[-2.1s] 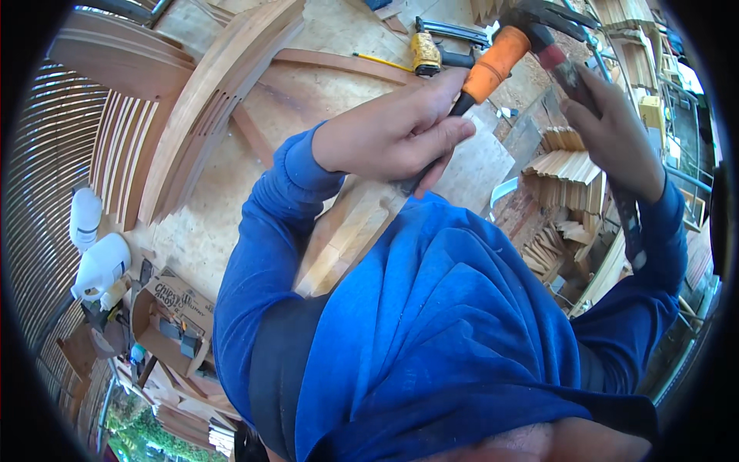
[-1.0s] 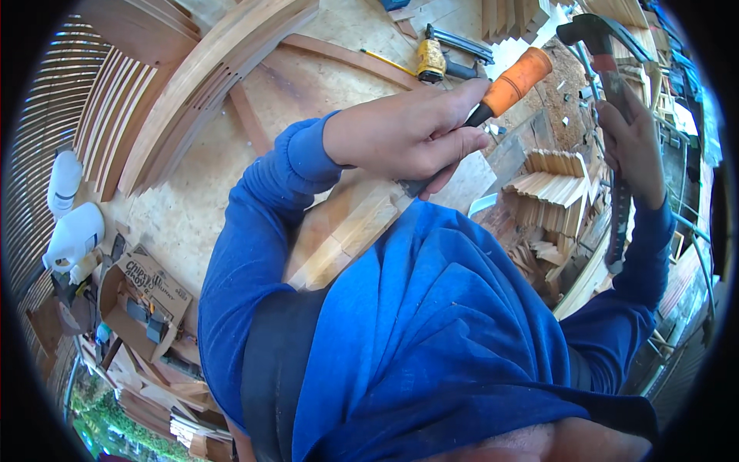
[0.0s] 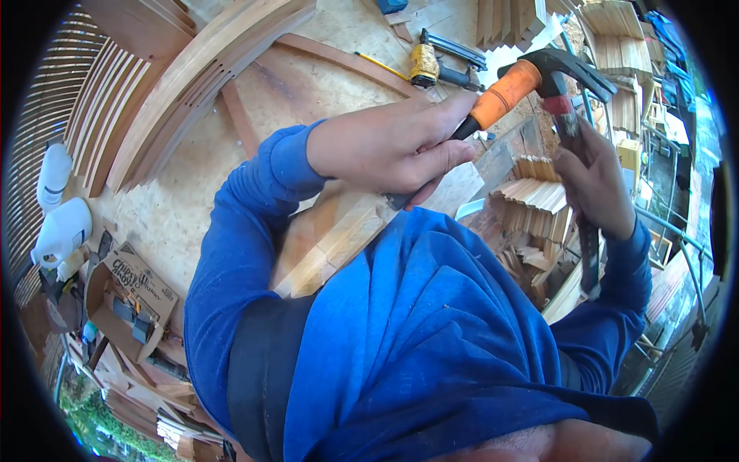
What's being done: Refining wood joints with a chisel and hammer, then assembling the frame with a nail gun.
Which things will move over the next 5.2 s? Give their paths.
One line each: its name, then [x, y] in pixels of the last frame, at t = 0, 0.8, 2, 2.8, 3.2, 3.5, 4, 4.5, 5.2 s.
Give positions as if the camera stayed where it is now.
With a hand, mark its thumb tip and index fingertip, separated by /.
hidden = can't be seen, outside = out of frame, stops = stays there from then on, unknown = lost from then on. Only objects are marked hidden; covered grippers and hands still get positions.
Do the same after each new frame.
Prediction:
orange-handled chisel: [469, 126] [472, 126] [458, 129] [441, 135] [444, 138] [443, 137] [430, 139] [423, 133] [425, 134]
claw hammer: [574, 144] [604, 110] [589, 110] [565, 132] [581, 119] [579, 121] [582, 120] [547, 131] [579, 115]
left hand: [478, 152]/[468, 138] [477, 155]/[469, 140] [461, 160]/[453, 153] [444, 164]/[453, 138] [444, 162]/[459, 127] [441, 164]/[457, 128] [432, 158]/[449, 120] [430, 163]/[447, 123] [427, 170]/[442, 118]
right hand: [569, 132]/[566, 108] [580, 127]/[576, 103] [560, 136]/[555, 108] [551, 144]/[544, 108] [549, 129]/[543, 99] [552, 136]/[545, 106] [556, 129]/[550, 93] [531, 132]/[525, 100] [546, 122]/[543, 87]

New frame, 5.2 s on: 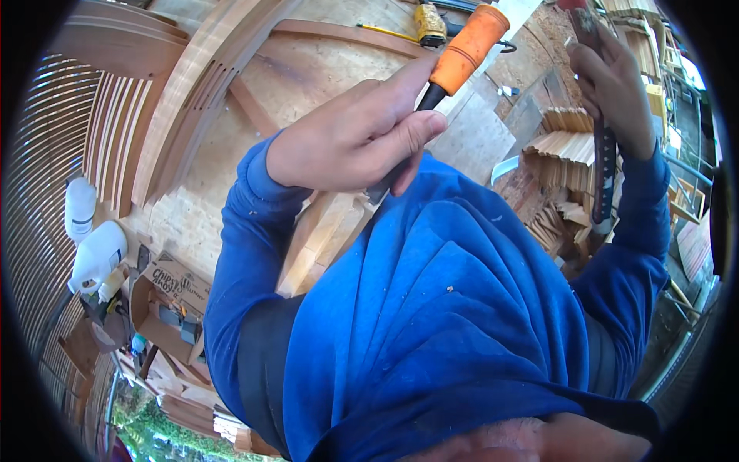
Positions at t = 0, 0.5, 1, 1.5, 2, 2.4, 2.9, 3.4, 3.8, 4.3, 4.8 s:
orange-handled chisel: [433, 96] [423, 107] [413, 101] [416, 114] [428, 125] [421, 116] [210, 141] [260, 249] [171, 258] [260, 315] [241, 273]
claw hammer: [595, 58] [576, 80] [560, 83] [582, 81] [583, 81] [572, 97] [484, 95] [406, 76] [373, 92] [368, 91] [381, 92]
angled wooden frame piece: [323, 233] [323, 233] [323, 233] [323, 233] [323, 233] [323, 233] [323, 233] [323, 233] [359, 228] [361, 201] [360, 202]
left hand: [440, 133]/[450, 78] [428, 138]/[446, 86] [423, 138]/[439, 93] [428, 141]/[445, 95] [430, 155]/[440, 118] [426, 142]/[443, 81] [214, 159]/[234, 100] [274, 245]/[238, 227] [187, 249]/[170, 236] [281, 287]/[235, 257] [326, 223]/[280, 229]
right hand: [561, 69]/[552, 32] [553, 90]/[540, 63] [539, 108]/[522, 77] [563, 86]/[555, 51] [557, 94]/[539, 63] [560, 102]/[552, 78] [470, 95]/[471, 97] [397, 100]/[382, 70] [365, 119]/[352, 107] [349, 109]/[376, 102] [350, 104]/[377, 102]

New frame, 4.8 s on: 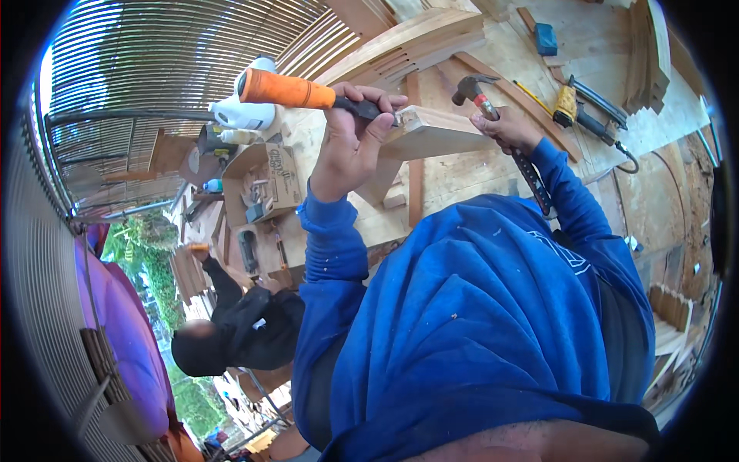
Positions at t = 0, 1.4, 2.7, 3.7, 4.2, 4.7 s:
orange-handled chisel: [335, 100] [377, 71] [380, 65] [392, 46] [385, 61] [402, 63]
claw hammer: [498, 124] [507, 113] hidden outside outside outside
angled wooden frame piece: [418, 133] [398, 147] stops
left hand: [389, 118]/[365, 98] [394, 98]/[375, 49] [399, 95]/[392, 53] [396, 92]/[390, 52] [399, 104]/[394, 61] [408, 88]/[409, 62]
right hand: [471, 118]/[493, 131] [480, 108]/[506, 120] unknown

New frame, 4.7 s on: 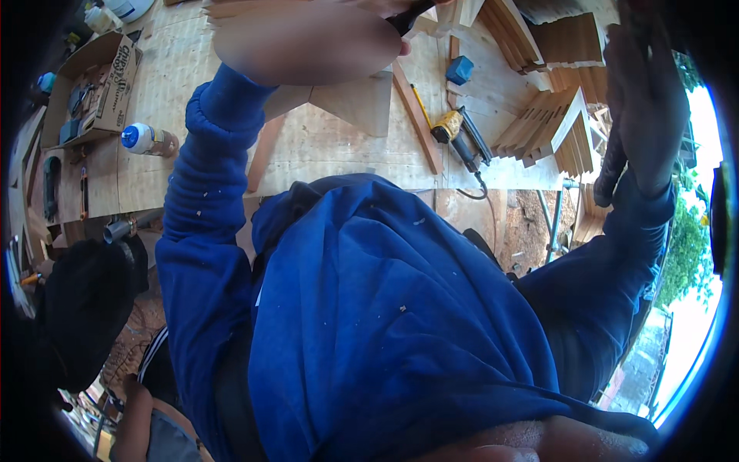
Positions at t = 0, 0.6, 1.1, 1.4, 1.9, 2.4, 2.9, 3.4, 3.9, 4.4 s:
orange-handled chisel: [416, 12] outside outside outside outside outside outside [409, 22] [452, 43] [445, 67]
claw hammer: [629, 81] [451, 131] [408, 160] [411, 100] [421, 99] stops
angled wooden frame piece: [352, 102] [352, 102] [352, 102] [352, 102] [352, 102] [352, 102] [352, 102] [331, 86] [345, 92] [345, 92]
left hand: [406, 35]/[414, 16] [368, 12]/[359, 2] [347, 1]/outside [339, 2]/outside [336, 7]/[322, 2] [336, 10]/[325, 5] [348, 11]/[331, 4] [430, 9]/[418, 25] [448, 53]/[424, 68] [451, 53]/[433, 77]
right hand: [608, 29]/outside [438, 135]/[459, 92] [400, 164]/[416, 140] [401, 112]/[410, 85] [363, 105]/[360, 69] [366, 114]/[367, 87] [373, 96]/[378, 53] [358, 114]/[357, 61] [494, 106]/[485, 42] [482, 80]/[472, 58]

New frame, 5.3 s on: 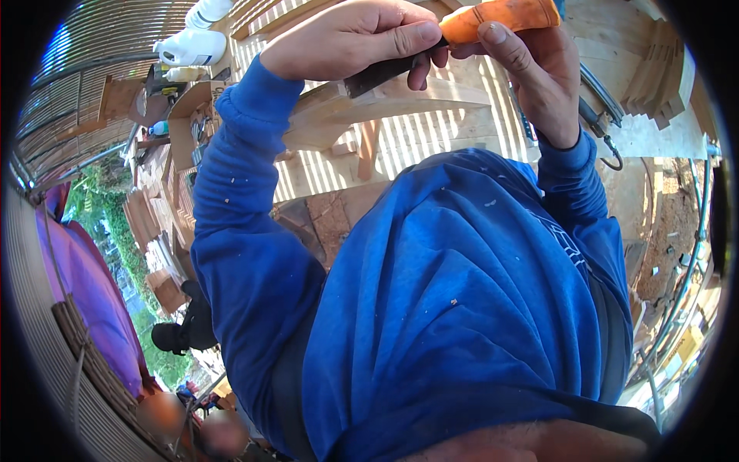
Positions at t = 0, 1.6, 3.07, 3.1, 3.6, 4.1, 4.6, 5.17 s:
orange-handled chisel: [443, 35] [448, 33] hidden hidden outside [185, 161] [230, 140] [231, 156]
claw hammer: [518, 110] [569, 52] [527, 69] [522, 71] [469, 63] stops
angled wooden frame piece: [352, 104] [352, 104] [352, 104] [352, 104] [352, 104] [323, 109] [323, 112] [337, 105]
left hand: [440, 32]/[430, 65] [436, 56]/[455, 58] outside outside outside [219, 156]/[210, 157] [266, 130]/[250, 138] [253, 137]/[256, 147]
right hand: [494, 28]/outside [561, 70]/[555, 45] [529, 97]/[529, 71] [523, 95]/[522, 72] [389, 112]/[366, 45] [358, 117]/[342, 70] [379, 111]/[362, 71] [395, 111]/[369, 64]

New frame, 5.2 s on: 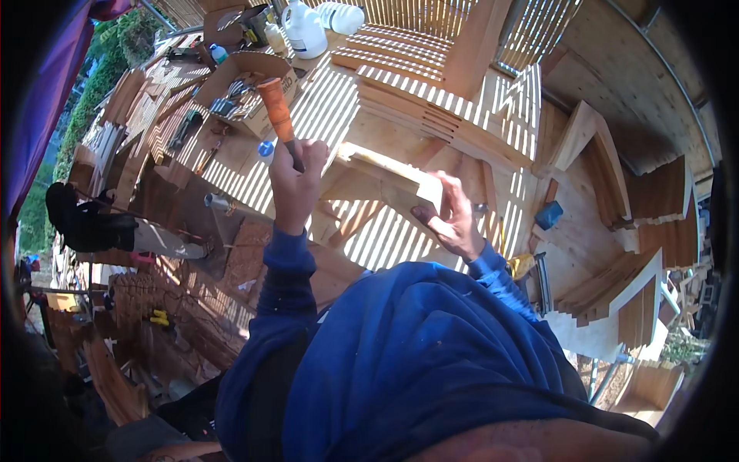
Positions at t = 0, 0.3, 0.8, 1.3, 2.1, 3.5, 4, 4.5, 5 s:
orange-handled chisel: [289, 141] [294, 133] [300, 123] [318, 134] [327, 150] [472, 346] [423, 331] [417, 329] [448, 331]
angled wooden frame piece: [390, 182] [398, 182] [392, 186] [402, 193] [368, 198] [388, 226] [411, 184] [409, 192] [354, 215]
left hand: [317, 146]/[309, 154] [323, 142]/[313, 148] [320, 132]/[314, 136] [335, 143]/[336, 145] [349, 158]/[344, 167] [350, 216]/[357, 164] [369, 138]/[359, 103] [353, 123]/[357, 116] [298, 121]/[338, 133]
right hand: [417, 216]/[428, 176] [466, 308]/[473, 231] [493, 414]/[473, 416] [477, 252]/[481, 247] [483, 242]/[492, 245] [545, 316]/[541, 280] [339, 342]/[346, 344] [406, 322]/[411, 318] [444, 320]/[435, 327]

